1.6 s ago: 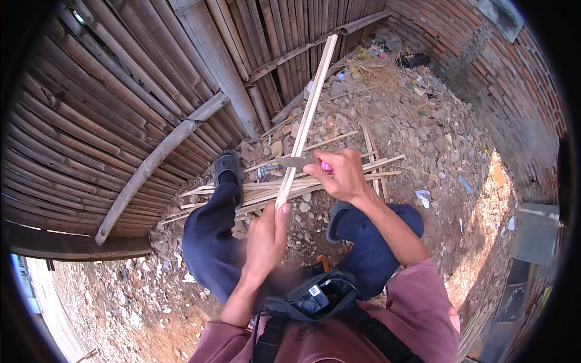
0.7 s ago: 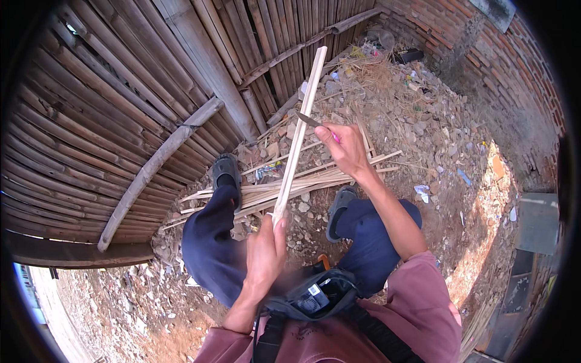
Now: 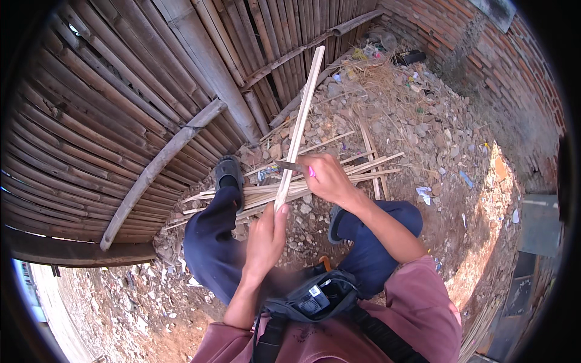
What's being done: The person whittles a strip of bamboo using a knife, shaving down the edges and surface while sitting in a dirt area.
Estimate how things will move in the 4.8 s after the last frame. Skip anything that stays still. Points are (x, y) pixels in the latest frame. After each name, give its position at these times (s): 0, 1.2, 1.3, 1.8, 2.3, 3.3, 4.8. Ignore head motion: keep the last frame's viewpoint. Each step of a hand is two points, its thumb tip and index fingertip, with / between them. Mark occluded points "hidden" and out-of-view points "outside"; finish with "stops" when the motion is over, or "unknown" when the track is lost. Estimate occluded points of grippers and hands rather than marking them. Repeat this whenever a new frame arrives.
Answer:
long pale bamboo strip: (291, 157) (287, 163) (287, 167) (293, 172) (285, 175) (284, 173) (286, 183)
knife with pink handle: (300, 168) (298, 161) (300, 157) (312, 142) (290, 174) (303, 148) (310, 141)
left hand: (281, 207)/(279, 221) (281, 211)/(271, 217) (282, 213)/(272, 219) (281, 223)/(274, 230) (275, 217)/(277, 237) (277, 223)/(270, 232) (274, 240)/(265, 244)
right hand: (304, 170)/(298, 168) (303, 169)/(301, 173) (305, 165)/(304, 169) (313, 151)/(310, 156) (297, 177)/(295, 179) (311, 162)/(306, 162) (319, 148)/(314, 149)

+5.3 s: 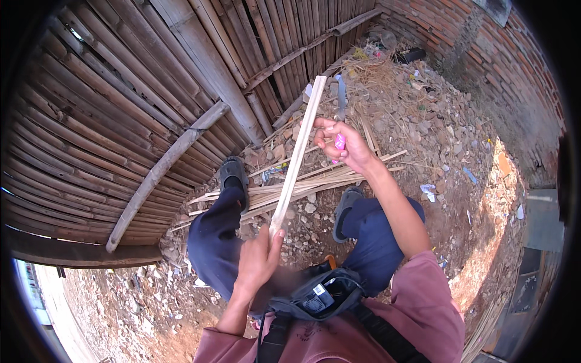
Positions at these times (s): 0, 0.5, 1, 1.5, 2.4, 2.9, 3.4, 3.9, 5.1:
long pale bamboo strip: (290, 180) (299, 175) (288, 182) (281, 177) (282, 175) (277, 177) (274, 177) stops
knife with pink handle: (341, 123) (347, 117) (298, 175) (296, 186) (297, 184) (296, 186) stops
left hand: (282, 234)/(270, 241) (307, 200)/(293, 199) (278, 182)/(296, 200) (272, 185)/(285, 206) (269, 181)/(282, 214) (260, 183)/(284, 206) (263, 184)/(278, 206) (263, 181)/(272, 211) (247, 183)/(277, 204)
right hand: (325, 132)/(305, 126) (321, 127)/(312, 118) (304, 182)/(307, 173) (291, 194)/(303, 189) (293, 191)/(305, 186) (293, 191)/(304, 187) (291, 193)/(305, 190) stops

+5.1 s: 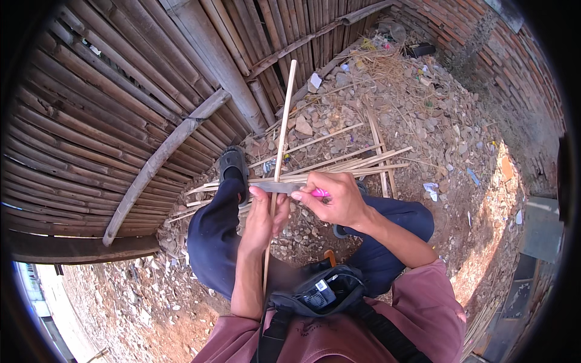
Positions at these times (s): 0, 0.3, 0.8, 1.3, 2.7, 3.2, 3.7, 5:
knife with pink handle: (300, 189) (301, 189) (302, 186) (305, 186) (307, 182) (308, 179) (308, 180) (303, 181)
left hand: (250, 182)/(281, 204) (253, 181)/(278, 206) (255, 180)/(274, 208) (255, 180)/(285, 202) (260, 176)/(280, 203) (255, 173)/(282, 200) (257, 174)/(279, 196) (284, 186)/(292, 195)

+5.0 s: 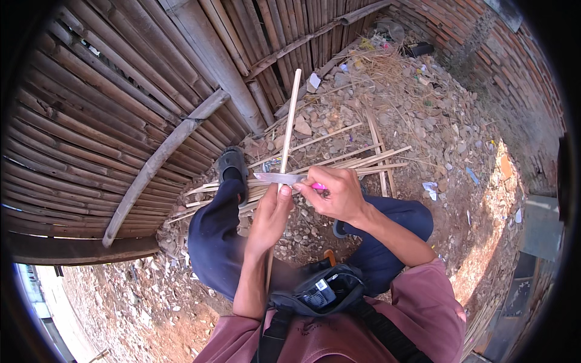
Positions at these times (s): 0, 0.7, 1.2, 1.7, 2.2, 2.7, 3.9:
long pale bamboo strip: (282, 172) (291, 184) (284, 182) (281, 185) (282, 186) (281, 182) (280, 179)
knife with pink handle: (302, 181) (376, 114) (299, 189) (300, 195) (299, 196) (297, 192) (296, 190)
left hand: (283, 186)/(291, 195) (291, 193)/(291, 205) (273, 193)/(292, 207) (265, 193)/(289, 200) (271, 196)/(290, 213) (274, 189)/(283, 217) (268, 186)/(282, 211)
right hand: (298, 187)/(311, 186) (350, 111)/(360, 121) (294, 195)/(308, 193) (296, 201)/(311, 199) (294, 202)/(309, 201) (291, 198)/(308, 198) (290, 196)/(305, 196)

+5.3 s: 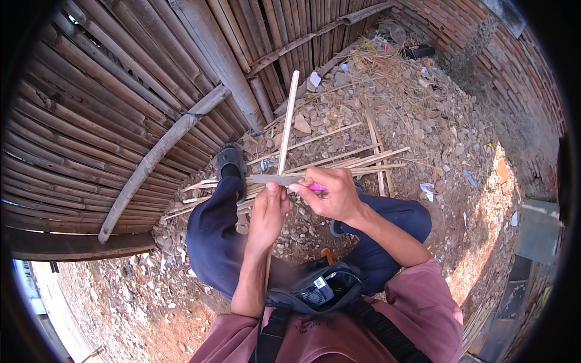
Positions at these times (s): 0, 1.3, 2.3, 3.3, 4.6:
long pale bamboo strip: (281, 172) (282, 183) (281, 182) (280, 185) (279, 193)
knife with pink handle: (300, 182) (302, 180) (302, 175) (300, 175) (373, 118)
left hand: (271, 179)/(283, 202) (270, 179)/(286, 203) (269, 174)/(284, 202) (295, 186)/(289, 197) (283, 201)/(280, 209)
right hand: (294, 188)/(310, 188) (295, 185)/(312, 185) (297, 182)/(311, 182) (296, 180)/(312, 180) (365, 115)/(374, 115)

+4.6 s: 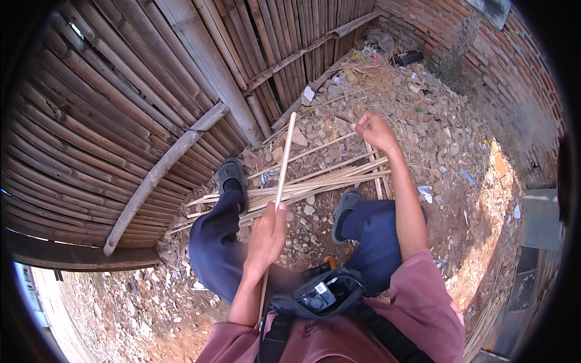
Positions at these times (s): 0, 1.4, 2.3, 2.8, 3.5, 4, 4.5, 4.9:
long pale bamboo strip: (278, 200) (292, 182) (288, 181) stops
knife with pink handle: (364, 125) (306, 178) (304, 191) stops
left hand: (282, 206)/(280, 215) (297, 195)/(299, 196) (281, 192)/(294, 214) (279, 192)/(288, 214) (280, 186)/(292, 214) (283, 193)/(294, 204) (281, 189)/(288, 215) (280, 187)/(289, 211)
right hand: (355, 123)/(365, 123) (307, 185)/(313, 172) (301, 199)/(310, 194) (300, 197)/(312, 196) stops

